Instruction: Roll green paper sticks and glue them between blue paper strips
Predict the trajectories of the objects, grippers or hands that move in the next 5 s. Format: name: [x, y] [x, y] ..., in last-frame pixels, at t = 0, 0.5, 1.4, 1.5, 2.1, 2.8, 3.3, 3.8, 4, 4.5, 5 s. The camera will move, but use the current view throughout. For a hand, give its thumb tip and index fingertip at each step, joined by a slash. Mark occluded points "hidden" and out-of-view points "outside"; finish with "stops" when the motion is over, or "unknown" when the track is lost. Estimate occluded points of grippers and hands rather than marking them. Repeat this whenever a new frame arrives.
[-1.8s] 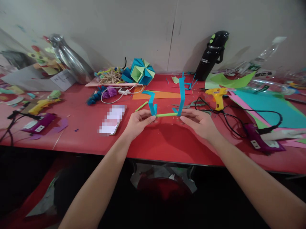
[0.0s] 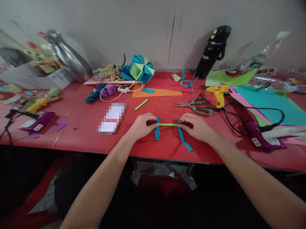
blue paper strip frame with green crossbar: [168, 125] [169, 124] [166, 120] stops
rolled green paper stick: [142, 104] [142, 104] [142, 104] [142, 104] [142, 104] [142, 104] [142, 104] [142, 104] [142, 106] [144, 104] [147, 115]
yellow hot glue gun: [219, 92] [219, 92] [219, 92] [219, 92] [219, 92] [219, 92] [219, 92] [219, 92] [219, 92] [219, 92] [227, 85]
left hand: [160, 124]/[157, 125] [161, 125]/[157, 126] [158, 135]/[159, 137] [158, 134]/[158, 135] [158, 133]/[158, 132] [145, 128]/[152, 126] [155, 121]/[155, 115] [141, 109]/[142, 102] [139, 110]/[139, 108] [137, 110]/[140, 106] [145, 128]/[148, 123]
right hand: [179, 125]/[180, 126] [182, 123]/[180, 122] [183, 135]/[179, 135] [182, 134]/[178, 135] [179, 133]/[177, 132] [190, 124]/[185, 121] [175, 118]/[176, 119] [176, 119]/[177, 120] [177, 117]/[177, 119] [218, 99]/[225, 95] [220, 97]/[229, 90]

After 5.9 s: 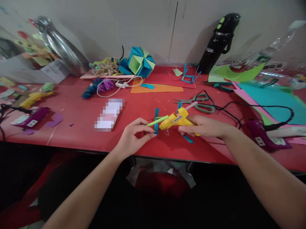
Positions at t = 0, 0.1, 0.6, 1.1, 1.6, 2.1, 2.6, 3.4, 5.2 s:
rolled green paper stick: [157, 122] [158, 124] [160, 127] [160, 127] [159, 126] [160, 126] [160, 126] [160, 126] [153, 116]
yellow hot glue gun: [178, 119] [177, 121] [178, 121] [178, 121] [180, 121] [206, 120] [206, 120] [206, 121] [228, 91]
left hand: [155, 134]/[155, 133] [154, 136]/[155, 135] [153, 138]/[156, 137] [154, 138]/[156, 137] [154, 138]/[156, 136] [154, 137]/[157, 136] [154, 137]/[157, 136] [154, 137]/[157, 136] [141, 126]/[148, 127]
right hand: [181, 130]/[182, 133] [180, 132]/[182, 133] [180, 132]/[183, 133] [180, 132]/[182, 133] [184, 132]/[184, 132] [209, 131]/[200, 126] unknown

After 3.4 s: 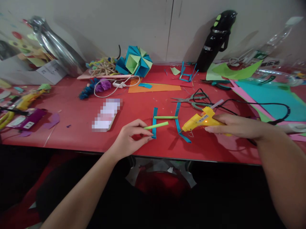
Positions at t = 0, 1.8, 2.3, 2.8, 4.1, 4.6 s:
rolled green paper stick: [156, 126] [150, 116] [154, 117] [155, 114] [164, 128] [164, 131]
yellow hot glue gun: [203, 120] [225, 90] [221, 85] [218, 87] stops
left hand: [151, 137]/[154, 136] [138, 126]/[145, 127] [140, 127]/[146, 128] [145, 125]/[148, 119] [150, 139]/[154, 139] [150, 137]/[154, 136]
right hand: [205, 128]/[203, 126] [216, 98]/[223, 98] [215, 94]/[220, 89] [224, 93]/[225, 89] [175, 127]/[172, 127] [174, 131]/[172, 132]

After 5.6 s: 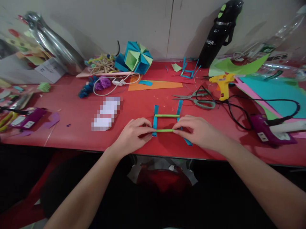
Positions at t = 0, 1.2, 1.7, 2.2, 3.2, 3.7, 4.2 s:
right hand: [176, 131]/[173, 132] [189, 136]/[182, 136] [186, 136]/[181, 138] [189, 136]/[185, 133] [183, 135]/[183, 136] [179, 134]/[188, 135] [178, 133]/[181, 132]

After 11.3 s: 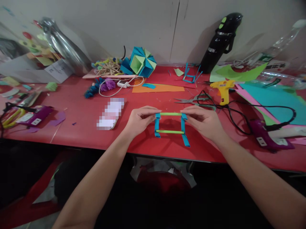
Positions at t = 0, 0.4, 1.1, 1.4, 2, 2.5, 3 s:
blue paper strip frame with green crossbar: [171, 114] [168, 108] [169, 106] [170, 106] [173, 101] [174, 99] [175, 99]
rolled green paper stick: [170, 132] [170, 126] [172, 124] [172, 124] [174, 118] stops
left hand: [159, 117]/[161, 113] [156, 112]/[157, 108] [157, 113]/[157, 109] [158, 114]/[158, 110] [162, 118]/[162, 118] [162, 127]/[164, 113] [163, 120]/[158, 114]
right hand: [185, 118]/[181, 113] [188, 121]/[186, 106] [187, 124]/[185, 117] [187, 122]/[188, 114] [189, 118]/[191, 110] [189, 117]/[193, 112] [188, 120]/[191, 116]

